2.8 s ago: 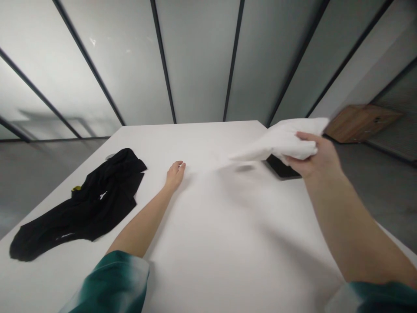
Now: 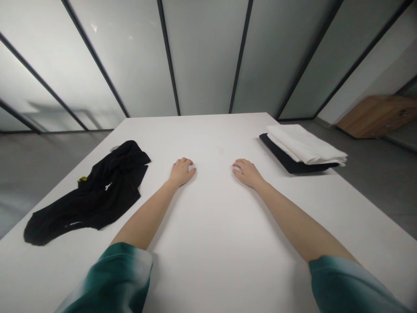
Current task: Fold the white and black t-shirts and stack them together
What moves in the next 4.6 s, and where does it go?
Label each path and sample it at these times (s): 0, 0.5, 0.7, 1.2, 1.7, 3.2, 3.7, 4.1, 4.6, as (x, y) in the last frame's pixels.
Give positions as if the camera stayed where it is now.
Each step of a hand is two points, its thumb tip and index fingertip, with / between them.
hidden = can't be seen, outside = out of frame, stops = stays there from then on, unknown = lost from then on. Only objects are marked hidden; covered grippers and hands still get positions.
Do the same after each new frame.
black printed t-shirt: (99, 194) (99, 194) (99, 194) (120, 184) (209, 179) (219, 170) (219, 170) stops
left hand: (194, 169)/(194, 166) (189, 167)/(187, 162) (165, 163)/(153, 156) (168, 164)/(161, 157) (198, 171)/(193, 173) (192, 168)/(184, 160) stops

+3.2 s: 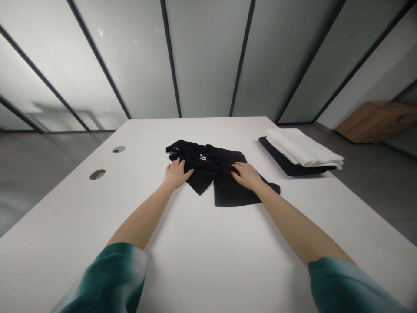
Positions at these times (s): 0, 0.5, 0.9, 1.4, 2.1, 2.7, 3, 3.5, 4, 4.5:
black printed t-shirt: (218, 170) (219, 171) (219, 171) (218, 174) (218, 174) (203, 197) (202, 206) (209, 195) (205, 191) (204, 190)
left hand: (192, 169)/(184, 161) (192, 169)/(184, 161) (191, 171)/(184, 162) (191, 169)/(184, 162) (188, 169)/(185, 161) (197, 168)/(191, 164) (203, 182)/(203, 170) (188, 169)/(185, 160) (192, 163)/(181, 158) (176, 160)/(172, 152)
right hand: (231, 173)/(229, 167) (232, 172)/(229, 167) (233, 173)/(230, 168) (232, 173)/(230, 167) (231, 172)/(231, 164) (201, 214)/(201, 207) (215, 166)/(211, 162) (247, 164)/(245, 162) (232, 161)/(234, 155) (262, 144)/(261, 138)

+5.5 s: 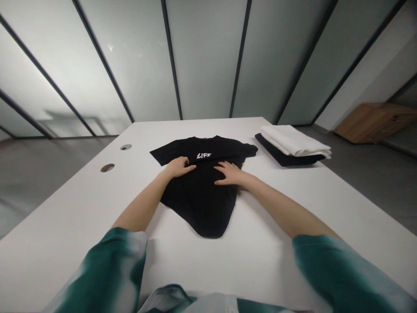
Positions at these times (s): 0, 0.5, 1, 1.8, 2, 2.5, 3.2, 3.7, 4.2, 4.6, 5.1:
black printed t-shirt: (205, 180) (212, 171) (212, 178) (211, 186) stops
left hand: (195, 166)/(189, 166) (201, 175)/(204, 170) (200, 176)/(200, 178) (197, 169)/(194, 163) stops
right hand: (216, 182)/(213, 168) (230, 164)/(228, 160) (229, 176)/(226, 177) (253, 158)/(260, 159) (254, 159)/(256, 158) (262, 156)/(263, 147) (266, 152)/(263, 149) (235, 157)/(231, 149) (249, 155)/(246, 157) (232, 170)/(235, 159) (232, 164)/(232, 158)

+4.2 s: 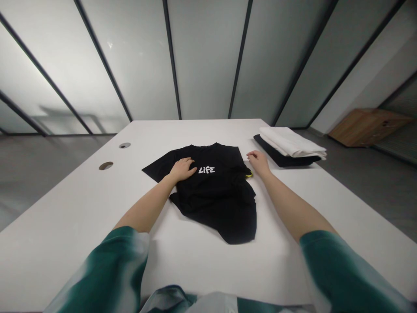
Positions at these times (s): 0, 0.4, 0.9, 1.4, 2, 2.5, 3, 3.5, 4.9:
left hand: (196, 168)/(194, 162) (196, 168)/(194, 162) (196, 168)/(194, 162) (195, 166)/(192, 161) (167, 160)/(160, 158) (161, 159)/(158, 159) (185, 147)/(186, 141) (183, 164)/(184, 159) (178, 151)/(174, 148)
right hand: (248, 156)/(245, 157) (231, 170)/(234, 159) (231, 164)/(231, 158) (228, 167)/(230, 159) (228, 167)/(230, 159) (228, 167)/(231, 159) (229, 167)/(230, 159) (229, 167)/(231, 159) (236, 151)/(236, 152)

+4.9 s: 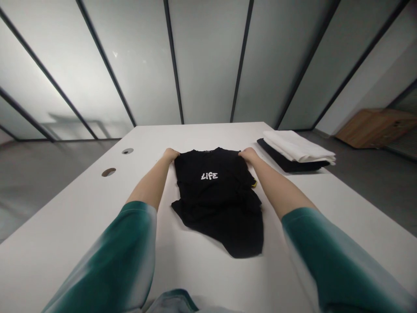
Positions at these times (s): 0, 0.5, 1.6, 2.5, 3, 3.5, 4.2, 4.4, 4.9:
black printed t-shirt: (216, 195) (212, 172) (212, 168) (212, 163) stops
left hand: (180, 156)/(177, 153) (184, 134)/(181, 125) (187, 189)/(186, 167) (188, 180)/(183, 177) (181, 179)/(182, 171) (188, 183)/(188, 175) (180, 173)/(181, 177) (179, 172)/(172, 182) (177, 171)/(162, 177)
right hand: (239, 155)/(240, 156) (235, 131)/(237, 124) (237, 201)/(233, 185) (250, 180)/(245, 179) (253, 179)/(247, 176) (250, 176)/(254, 182) (259, 180)/(252, 176) (262, 179)/(255, 176) (260, 180)/(257, 173)

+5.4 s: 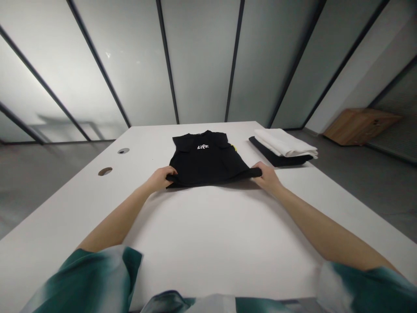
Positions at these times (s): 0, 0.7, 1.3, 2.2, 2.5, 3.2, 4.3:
black printed t-shirt: (207, 161) (209, 167) (208, 164) (209, 176) (207, 175) (205, 170) (206, 169)
left hand: (173, 181)/(175, 179) (167, 153)/(167, 152) (182, 162)/(182, 159) (171, 153)/(170, 153) (171, 156)/(169, 154) (173, 153)/(168, 147) (174, 180)/(169, 172)
right hand: (254, 176)/(253, 172) (256, 155)/(253, 153) (233, 160)/(234, 159) (241, 151)/(241, 150) (237, 153)/(235, 148) (225, 150)/(229, 139) (247, 169)/(247, 170)

